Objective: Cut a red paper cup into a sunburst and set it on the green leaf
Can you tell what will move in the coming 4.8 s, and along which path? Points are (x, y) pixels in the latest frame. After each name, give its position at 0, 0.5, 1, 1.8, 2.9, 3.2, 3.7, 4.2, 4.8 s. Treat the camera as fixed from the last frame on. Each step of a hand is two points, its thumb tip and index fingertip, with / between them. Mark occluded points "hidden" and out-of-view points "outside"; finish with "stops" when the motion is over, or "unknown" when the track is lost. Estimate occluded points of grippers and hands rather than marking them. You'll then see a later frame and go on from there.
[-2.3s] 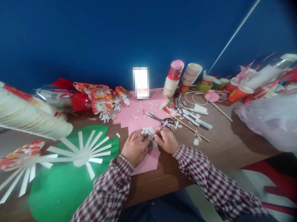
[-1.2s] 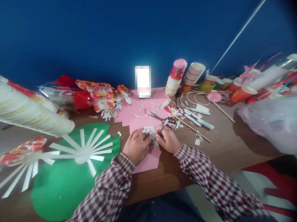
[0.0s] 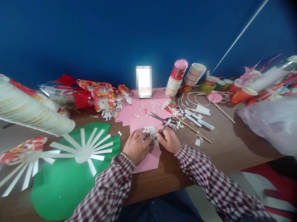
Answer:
black and white marker pen: (165, 126) (165, 127) (165, 127) (164, 126) (166, 125) (171, 124) (167, 125) (166, 123) (166, 119)
right hand: (157, 134)/(158, 135) (157, 134)/(157, 134) (157, 134)/(157, 135) (157, 134)/(157, 135) (159, 133)/(159, 134) (161, 129)/(161, 131) (157, 131)/(157, 131) (157, 130)/(156, 130) (157, 127)/(156, 126)

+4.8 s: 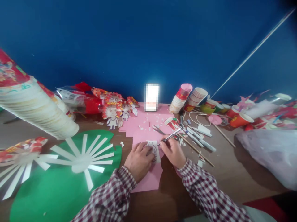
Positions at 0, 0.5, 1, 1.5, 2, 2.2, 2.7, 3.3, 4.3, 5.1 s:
black and white marker pen: (171, 135) (165, 137) (163, 138) stops
right hand: (162, 142)/(161, 141) (157, 144)/(157, 145) stops

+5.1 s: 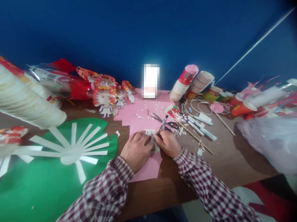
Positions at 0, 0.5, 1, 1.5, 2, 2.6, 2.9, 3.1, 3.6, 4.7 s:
black and white marker pen: (162, 126) (162, 126) (162, 125) (162, 125) (161, 125) (160, 125) (160, 125) (160, 125) (163, 125) (173, 143)
right hand: (155, 135)/(154, 136) (155, 135)/(155, 136) (155, 136)/(154, 136) (155, 136)/(154, 136) (155, 137)/(155, 137) (155, 137)/(155, 137) (155, 137)/(155, 137) (155, 137)/(155, 137) (157, 136)/(156, 136) (164, 136)/(160, 132)

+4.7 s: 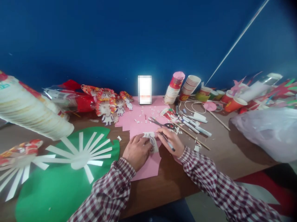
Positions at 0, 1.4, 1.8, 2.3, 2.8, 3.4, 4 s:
black and white marker pen: (168, 141) (162, 145) (166, 130) (165, 135) stops
right hand: (160, 136)/(155, 133) (161, 135)/(157, 132) (157, 139)/(156, 140) (157, 140)/(157, 142) stops

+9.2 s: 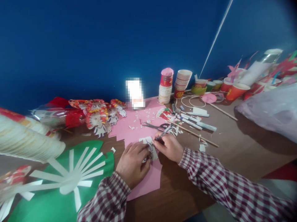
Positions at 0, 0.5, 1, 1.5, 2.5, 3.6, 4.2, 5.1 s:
left hand: (148, 160)/(152, 154) (148, 160)/(152, 154) (148, 160)/(152, 154) (148, 160)/(151, 155) (149, 159)/(153, 149) stops

